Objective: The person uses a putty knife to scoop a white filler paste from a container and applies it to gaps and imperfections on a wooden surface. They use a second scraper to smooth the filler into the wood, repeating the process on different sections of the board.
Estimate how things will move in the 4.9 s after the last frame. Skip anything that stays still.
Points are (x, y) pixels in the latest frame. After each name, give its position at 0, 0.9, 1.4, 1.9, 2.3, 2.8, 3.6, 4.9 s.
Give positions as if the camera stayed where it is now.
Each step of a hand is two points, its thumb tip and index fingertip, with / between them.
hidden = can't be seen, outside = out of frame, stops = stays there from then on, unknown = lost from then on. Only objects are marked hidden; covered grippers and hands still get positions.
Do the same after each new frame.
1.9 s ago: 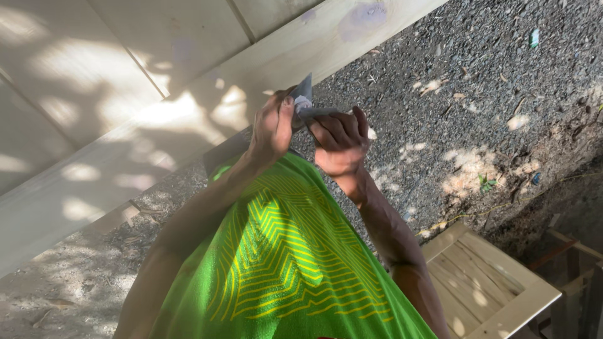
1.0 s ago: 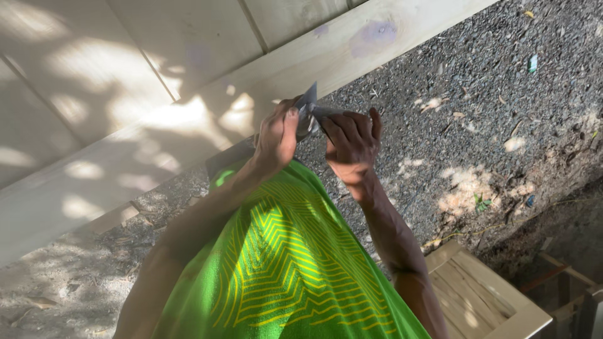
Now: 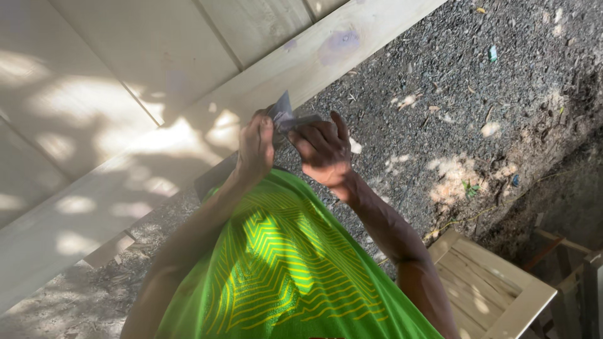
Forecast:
wide metal scraper blade: (280, 113) (279, 120) (278, 120) (288, 151) (282, 155) (270, 122) (271, 104) (298, 131)
metal scraper blade: (301, 123) (313, 125) (328, 126) (331, 171) (316, 168) (294, 164) (333, 165) (372, 168)
left hand: (263, 121)/(272, 123) (257, 105)/(275, 113) (254, 96)/(279, 98) (273, 112)/(300, 131) (280, 132)/(292, 132) (254, 134)/(237, 93) (272, 131)/(249, 74) (268, 108)/(284, 124)
right hand: (300, 138)/(295, 135) (305, 136)/(304, 133) (316, 151)/(320, 138) (332, 148)/(335, 149) (327, 144)/(326, 149) (297, 172)/(311, 159) (344, 166)/(347, 157) (379, 177)/(381, 175)

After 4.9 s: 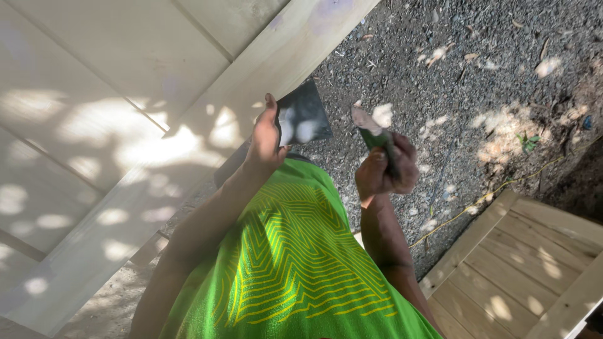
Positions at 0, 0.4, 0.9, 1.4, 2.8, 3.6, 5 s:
wide metal scraper blade: (301, 115) (299, 101) (286, 81) (296, 85) (132, 165) (32, 214) (55, 229)
metal scraper blade: (377, 141) (335, 118) (340, 107) (347, 107) (161, 134) outside (74, 101)
left hand: (266, 98)/(287, 110) (268, 75)/(296, 84) (243, 62)/(274, 58) (255, 67)/(286, 65) (107, 176)/(132, 165) (24, 233)/(29, 216) (47, 258)/(51, 232)
right hand: (386, 150)/(387, 147) (334, 126)/(338, 116) (358, 123)/(354, 98) (361, 132)/(359, 97) (166, 131)/(153, 133) outside (72, 100)/(64, 92)

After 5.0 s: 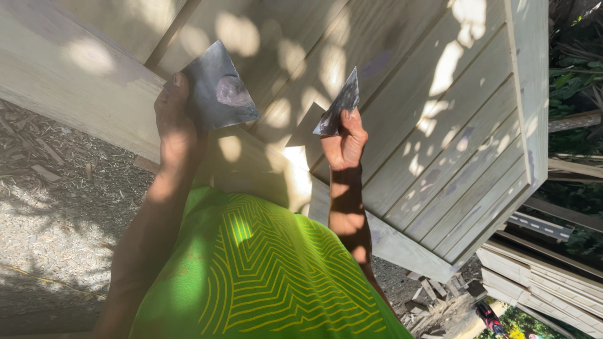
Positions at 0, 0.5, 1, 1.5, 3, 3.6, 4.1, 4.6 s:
wide metal scraper blade: (219, 88) (291, 120) (272, 119) (233, 115) (213, 57) (193, 69) (179, 76) (178, 59)
metal scraper blade: (340, 105) (367, 139) (327, 146) (287, 117) (251, 56) (289, 69) (238, 67) (243, 73)
left hand: (173, 77)/(201, 67) (262, 101)/(279, 102) (239, 102)/(260, 104) (202, 95)/(225, 96) (187, 59)/(208, 52) (151, 55)/(179, 53) (144, 63)/(172, 63) (142, 49)/(172, 46)
right hand: (346, 112)/(345, 95) (371, 155)/(378, 131) (327, 149)/(330, 136) (287, 133)/(277, 137) (259, 78)/(237, 78) (297, 84)/(278, 84) (251, 89)/(220, 87) (251, 94)/(226, 94)

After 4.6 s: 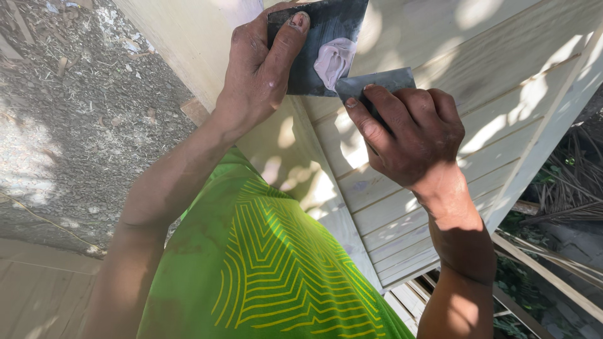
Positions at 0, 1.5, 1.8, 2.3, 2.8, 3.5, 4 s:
wide metal scraper blade: (318, 45) (165, 3) (164, 8) (175, 20) (171, 16) outside (174, 6)
metal scraper blade: (377, 90) (299, 34) (310, 25) (329, 77) (345, 109) (346, 82) (339, 79)
left hand: (295, 20)/(314, 26) outside outside outside outside outside outside
right hand: (369, 111)/(350, 103) (308, 60)/(316, 57) (323, 52)/(317, 43) (333, 105)/(324, 99) (336, 143)/(328, 124) (324, 118)/(332, 108) (353, 114)/(340, 97)

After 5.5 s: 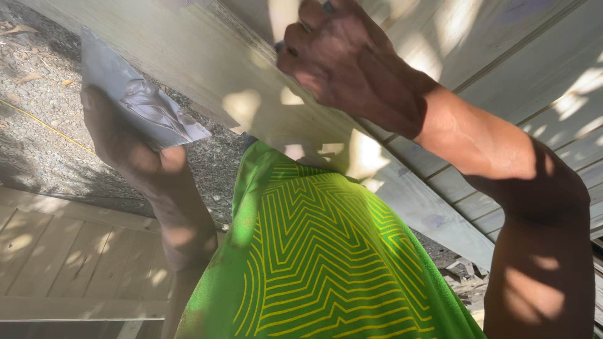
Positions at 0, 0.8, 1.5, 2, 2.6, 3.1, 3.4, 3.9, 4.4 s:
wide metal scraper blade: (137, 97) (153, 87) (285, 89) (359, 111) (325, 98) (251, 111) (247, 115) (232, 127) (230, 128)
metal scraper blade: (306, 24) (332, 39) (390, 136) (437, 132) (412, 115) (395, 110) (391, 101) (379, 93) (358, 89)
left hand: (167, 120)/(91, 99) (151, 103)/(116, 50) (247, 73)/(263, 92) (337, 103)/(352, 93) (289, 99)/(302, 86) (218, 116)/(233, 102) (215, 126)/(232, 109) (202, 142)/(206, 104) (200, 145)/(209, 109)
right hand: (306, 70)/(305, 59) (331, 91)/(326, 72) (384, 152)/(381, 144) (425, 152)/(414, 149) (412, 155)/(392, 129) (391, 150)/(376, 130) (388, 138)/(373, 122) (370, 134)/(356, 115) (357, 138)/(346, 109)

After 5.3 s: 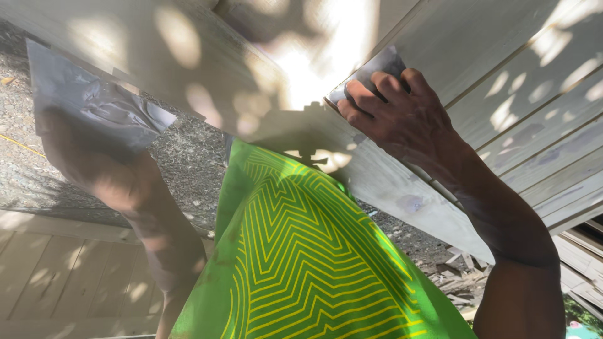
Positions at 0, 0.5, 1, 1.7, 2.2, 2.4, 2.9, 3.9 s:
wide metal scraper blade: (94, 102) (135, 95) (138, 95) (133, 95) (190, 106) (253, 93) (364, 107) (319, 99)
metal scraper blade: (367, 77) (362, 63) (357, 49) outside (371, 57) (398, 105) (438, 127) (389, 91)
left hand: (71, 124)/(49, 95) (128, 96)/(93, 48) (141, 94)/(101, 52) (106, 93)/(95, 36) (180, 114)/(127, 96) (231, 91)/(215, 82) (348, 95)/(358, 84) (270, 87)/(285, 104)
right hand: (359, 109)/(344, 97) (353, 103)/(342, 91) (343, 90)/(339, 77) (343, 45)/(287, 11) (351, 112)/(351, 113) (404, 131)/(390, 121) (432, 152)/(418, 144) (380, 119)/(365, 109)

